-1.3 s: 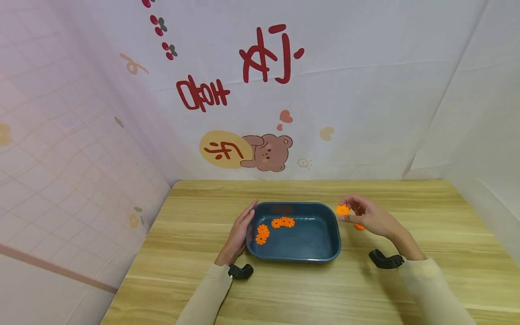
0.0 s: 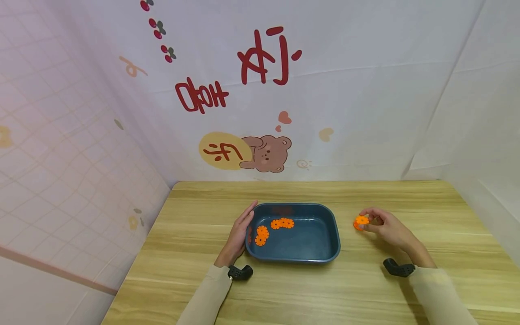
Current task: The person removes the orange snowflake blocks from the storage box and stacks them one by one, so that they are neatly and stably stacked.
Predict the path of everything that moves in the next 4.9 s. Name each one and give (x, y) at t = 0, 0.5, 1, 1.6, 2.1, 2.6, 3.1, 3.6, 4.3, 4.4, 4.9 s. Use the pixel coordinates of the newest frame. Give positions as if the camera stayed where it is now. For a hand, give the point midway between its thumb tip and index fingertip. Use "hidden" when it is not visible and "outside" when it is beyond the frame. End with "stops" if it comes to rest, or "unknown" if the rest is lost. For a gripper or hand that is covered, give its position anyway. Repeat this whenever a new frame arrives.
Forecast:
right hand: (362, 224) (362, 224) (361, 226) (359, 226) (359, 226) (359, 227) (360, 225) (346, 208) (297, 208) (292, 211) (277, 225)

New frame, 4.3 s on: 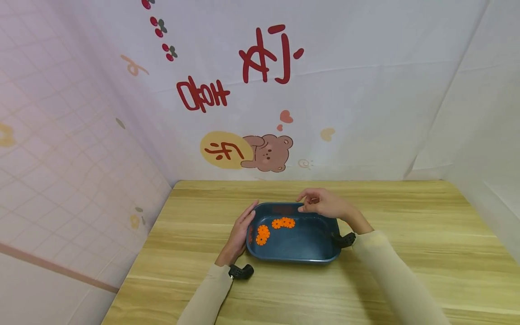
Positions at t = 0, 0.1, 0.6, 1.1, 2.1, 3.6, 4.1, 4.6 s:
orange snowflake block: (277, 224) (277, 224) (277, 224) (276, 223) (278, 228) (282, 229) (284, 222) (289, 218)
right hand: (299, 208) (293, 211) (278, 224) (275, 227) (278, 231) (281, 230) (285, 225) (288, 220)

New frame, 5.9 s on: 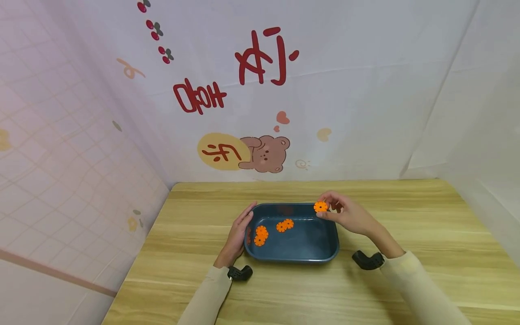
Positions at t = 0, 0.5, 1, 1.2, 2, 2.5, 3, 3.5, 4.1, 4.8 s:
orange snowflake block: (321, 207) (344, 209) (355, 214) (357, 216) (360, 221) stops
right hand: (318, 211) (343, 213) (355, 218) (357, 221) (361, 225) (359, 225) (359, 226) (360, 226) (359, 226) (333, 205)

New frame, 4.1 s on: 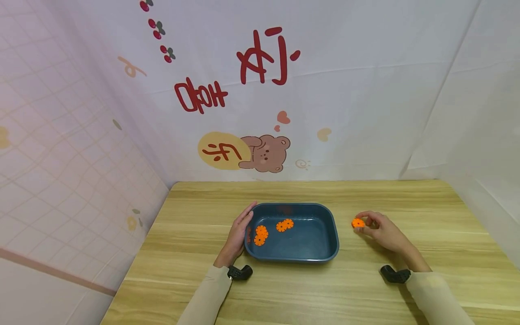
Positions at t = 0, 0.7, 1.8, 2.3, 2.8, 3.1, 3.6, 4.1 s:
right hand: (358, 225) (334, 205) (278, 228) (280, 228) (283, 229) stops

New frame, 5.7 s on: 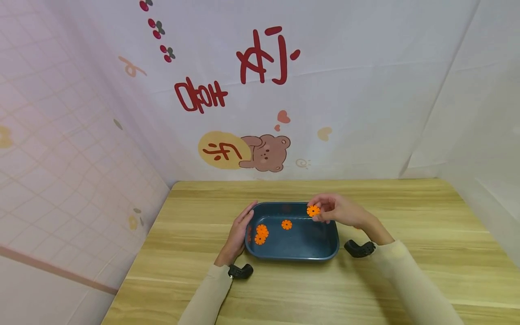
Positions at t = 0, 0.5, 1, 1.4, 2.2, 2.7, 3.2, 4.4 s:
orange snowflake block: (314, 210) (330, 208) (344, 205) (353, 209) (360, 217) stops
right hand: (312, 215) (330, 212) (343, 210) (352, 213) (360, 222) stops

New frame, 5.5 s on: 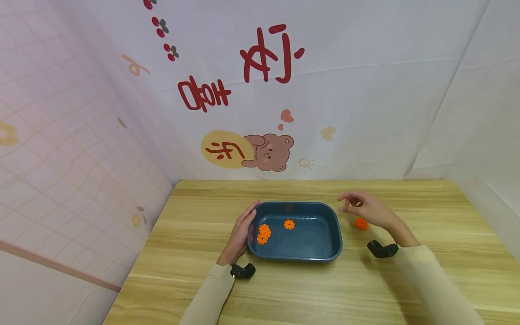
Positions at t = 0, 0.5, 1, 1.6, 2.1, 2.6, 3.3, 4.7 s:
right hand: (340, 207) (309, 207) (285, 219) (289, 224) (291, 225) (291, 229) (292, 233) (293, 225)

